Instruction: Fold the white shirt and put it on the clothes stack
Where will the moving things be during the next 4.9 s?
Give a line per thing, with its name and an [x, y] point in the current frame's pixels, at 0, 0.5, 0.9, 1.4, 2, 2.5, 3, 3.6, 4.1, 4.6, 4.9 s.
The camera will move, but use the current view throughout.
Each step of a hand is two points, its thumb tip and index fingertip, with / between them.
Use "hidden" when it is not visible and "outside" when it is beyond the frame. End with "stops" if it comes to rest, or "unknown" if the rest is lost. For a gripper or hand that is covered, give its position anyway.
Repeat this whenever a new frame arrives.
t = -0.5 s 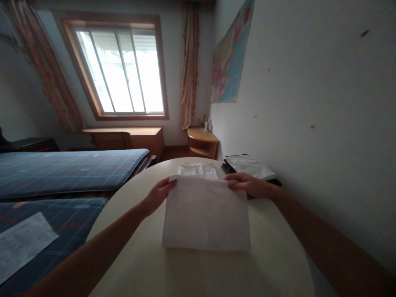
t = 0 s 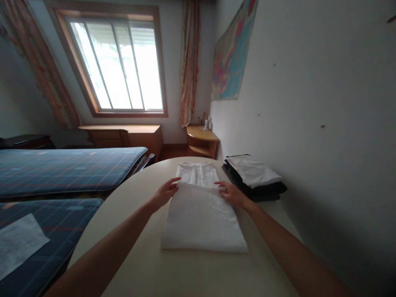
white shirt: [202, 210] [202, 207] [200, 209] [200, 244] [196, 251] [198, 253] [199, 245] [199, 246] [198, 247] [200, 242] [198, 230]
left hand: [182, 188]/[182, 180] [180, 207]/[183, 196] [173, 243]/[176, 246] [168, 293]/[176, 287] [173, 240]/[181, 232] [174, 256]/[190, 242] [176, 226]/[176, 217] [186, 247]/[194, 227] [184, 233]/[186, 229] [177, 228]/[186, 222] [181, 183]/[188, 180]
right hand: [220, 192]/[214, 184] [215, 226]/[212, 219] [223, 246]/[221, 250] outside [183, 251]/[179, 228] [196, 271]/[182, 244] [212, 232]/[212, 220] [210, 233]/[212, 231] [207, 234]/[207, 227] [212, 224]/[211, 223] [210, 182]/[211, 184]

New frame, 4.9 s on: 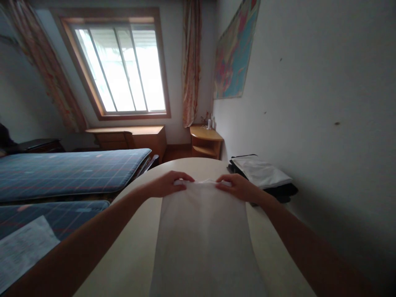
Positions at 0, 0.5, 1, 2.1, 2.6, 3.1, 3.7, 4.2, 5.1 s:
white shirt: [204, 235] [204, 225] [202, 230] [201, 217] [202, 221] [199, 228] [197, 232] [199, 230] [212, 249]
left hand: [186, 187]/[193, 183] [187, 178]/[190, 175] [188, 183]/[189, 178] [182, 174]/[182, 171] [177, 189]/[178, 187] [165, 238]/[175, 237] [191, 213]/[194, 202] [185, 222]/[180, 205] [184, 212]/[185, 202]
right hand: [216, 186]/[216, 187] [209, 176]/[210, 177] [206, 183]/[205, 179] [214, 175]/[216, 173] [223, 188]/[227, 186] [242, 252]/[233, 248] [201, 218]/[201, 209] [208, 221]/[213, 204] [211, 225]/[215, 225]

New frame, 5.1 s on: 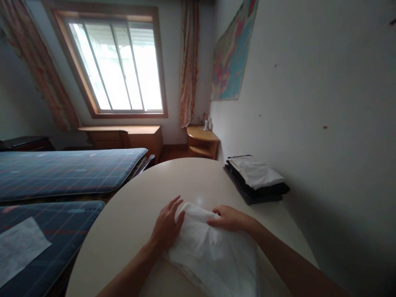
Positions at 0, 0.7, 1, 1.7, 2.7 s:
white shirt: [209, 246] [228, 243] [229, 245] [248, 188] [259, 175]
left hand: [181, 211]/[183, 201] [204, 239]/[196, 222] [212, 238]/[197, 215] [230, 188]/[219, 165] [248, 175]/[237, 159]
right hand: [208, 223]/[211, 223] [234, 218]/[234, 217] [236, 227]/[228, 211] [253, 175]/[246, 161] [248, 157]/[249, 152]

